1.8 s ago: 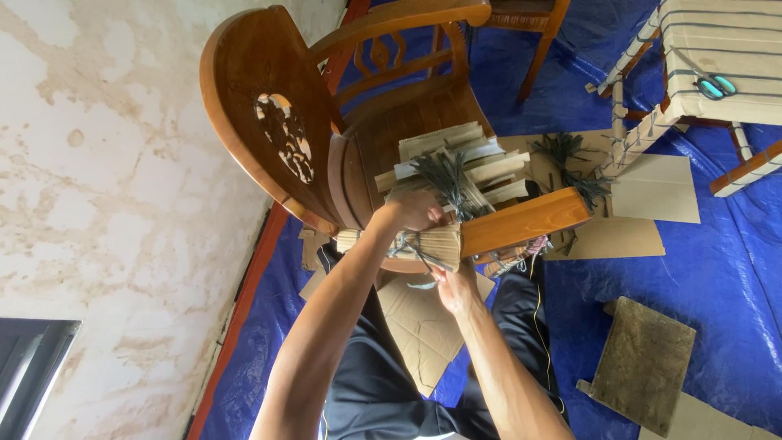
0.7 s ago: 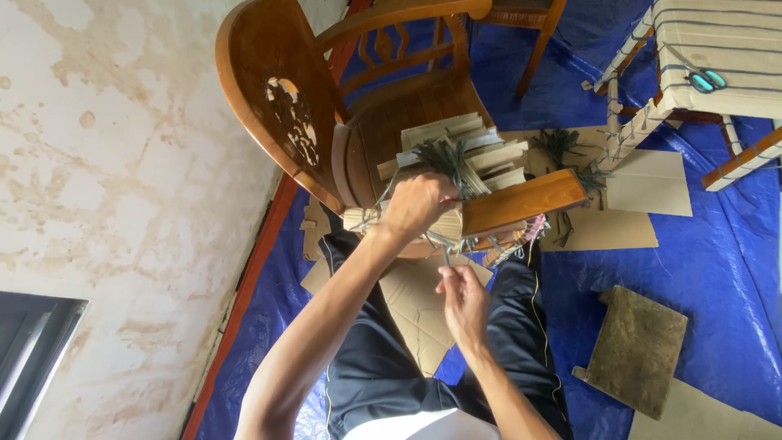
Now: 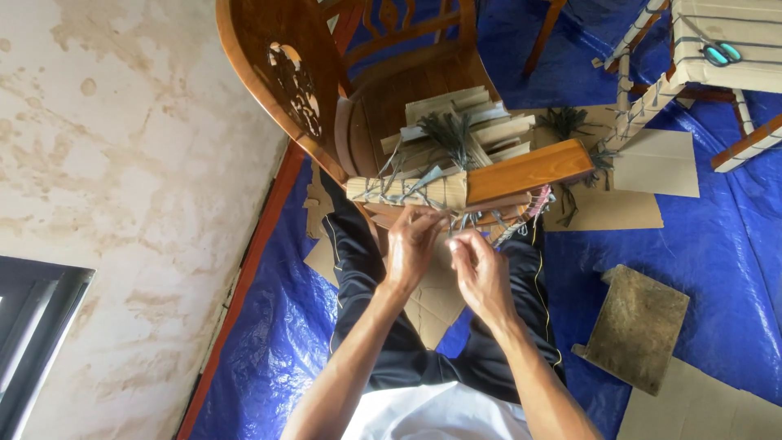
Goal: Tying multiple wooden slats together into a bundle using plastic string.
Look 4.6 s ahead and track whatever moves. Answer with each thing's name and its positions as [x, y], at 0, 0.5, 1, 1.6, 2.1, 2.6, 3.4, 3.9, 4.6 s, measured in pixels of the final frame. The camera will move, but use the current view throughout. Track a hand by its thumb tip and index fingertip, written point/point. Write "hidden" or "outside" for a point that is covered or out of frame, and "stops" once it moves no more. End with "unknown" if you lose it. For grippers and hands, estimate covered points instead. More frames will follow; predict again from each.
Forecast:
grey plastic string: [448, 227] [445, 223] [441, 213] [452, 202] [449, 217] [458, 228] [463, 213] [454, 207] [445, 202]
left hand: [445, 223]/[447, 214] [447, 231]/[448, 226] [446, 226]/[445, 225] [446, 205]/[444, 202] [448, 226]/[451, 204] [447, 225]/[451, 217] [446, 227]/[448, 232] [443, 229]/[443, 234] [445, 214]/[437, 210]
right hand: [453, 243]/[451, 244] [457, 226]/[454, 228] [453, 224]/[444, 219] [453, 226]/[448, 222] [455, 230]/[455, 228] [464, 221]/[460, 221] [469, 203]/[463, 204] [463, 180]/[459, 187] [454, 218]/[447, 221]

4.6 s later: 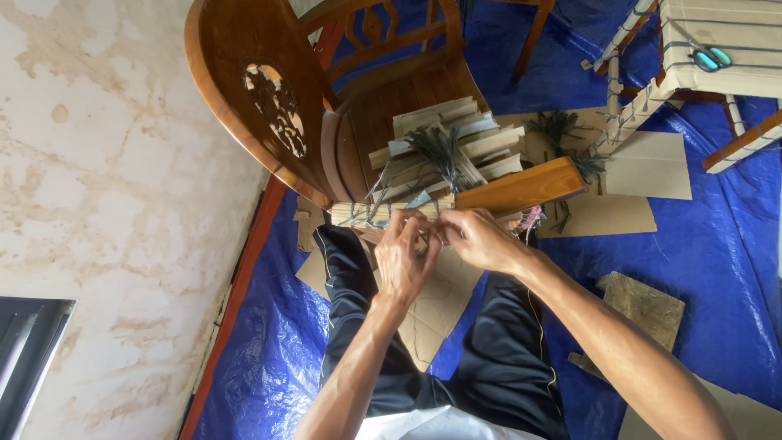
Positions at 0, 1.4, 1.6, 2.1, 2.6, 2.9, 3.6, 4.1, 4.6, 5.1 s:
bundle of grey plastic strings: [444, 155] [444, 155] [444, 155] [444, 155] [444, 155] [444, 155] [440, 120] [450, 120] [455, 63] [528, 124]
curved cardboard piece: hidden hidden hidden hidden hidden [460, 183] [460, 183] [460, 183] [446, 111] [498, 175]
left hand: [436, 232]/[428, 228] [434, 222]/[443, 212] [436, 226]/[442, 215] [428, 224]/[429, 213] [425, 222]/[432, 207] [397, 247]/[404, 238] [396, 273]/[396, 262] [397, 273]/[396, 264] [387, 275]/[386, 265] [441, 209]/[432, 172]
right hand: [446, 233]/[439, 236] [453, 224]/[454, 222] [454, 227]/[454, 224] [462, 228]/[465, 226] [475, 214]/[478, 209] [458, 163]/[468, 173] [447, 131]/[446, 140] [445, 141]/[458, 135] [464, 88]/[466, 79] [512, 144]/[503, 144]

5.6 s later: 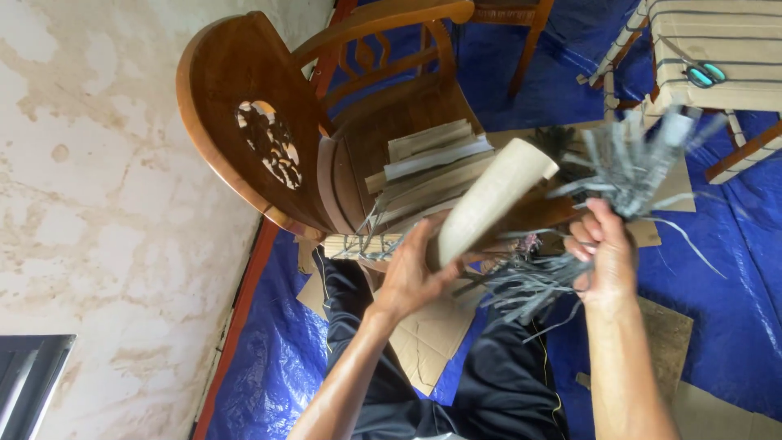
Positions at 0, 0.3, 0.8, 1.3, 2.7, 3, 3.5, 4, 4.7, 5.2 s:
bundle of grey plastic strings: [595, 232] [661, 298] [639, 303] [539, 166] [484, 98] [476, 96] [451, 121] [440, 136] [413, 166] [402, 163]
curved cardboard piece: [491, 202] [499, 182] [508, 192] [491, 207] [505, 196] stops
grey plastic string: hidden hidden hidden hidden hidden hidden hidden hidden [400, 100] [456, 176]
left hand: [468, 262]/[448, 213] [471, 227]/[465, 172] [481, 214]/[471, 179] [468, 198]/[477, 182] [424, 200]/[431, 141] [362, 150]/[353, 110] [424, 144]/[413, 121] [420, 144]/[416, 138] [340, 87]/[337, 100] [443, 173]/[441, 174]
right hand: [592, 203]/[597, 220] [666, 254]/[656, 261] [628, 263]/[624, 267] [520, 174]/[520, 169] [495, 72]/[483, 75] [478, 87]/[465, 88] [440, 135]/[441, 133] [440, 154]/[438, 138] [433, 165]/[433, 146] [469, 169]/[448, 186]

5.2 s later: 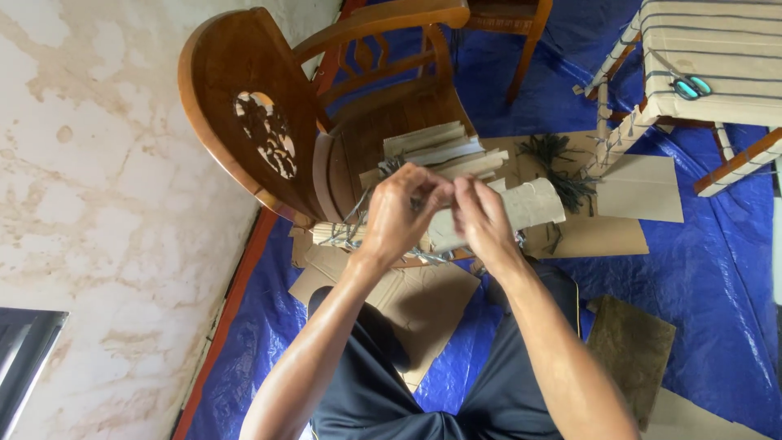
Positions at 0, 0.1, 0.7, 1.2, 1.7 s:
grey plastic string: [450, 189] [474, 189] [453, 245] [449, 267] [445, 256]
left hand: [437, 185]/[435, 186] [451, 189]/[443, 172] [438, 237]/[435, 198] [438, 250]/[439, 203] [455, 239]/[440, 206]
right hand: [463, 183]/[442, 199] [504, 196]/[488, 211] [463, 247]/[458, 248] [460, 237]/[454, 238] [455, 229]/[450, 232]

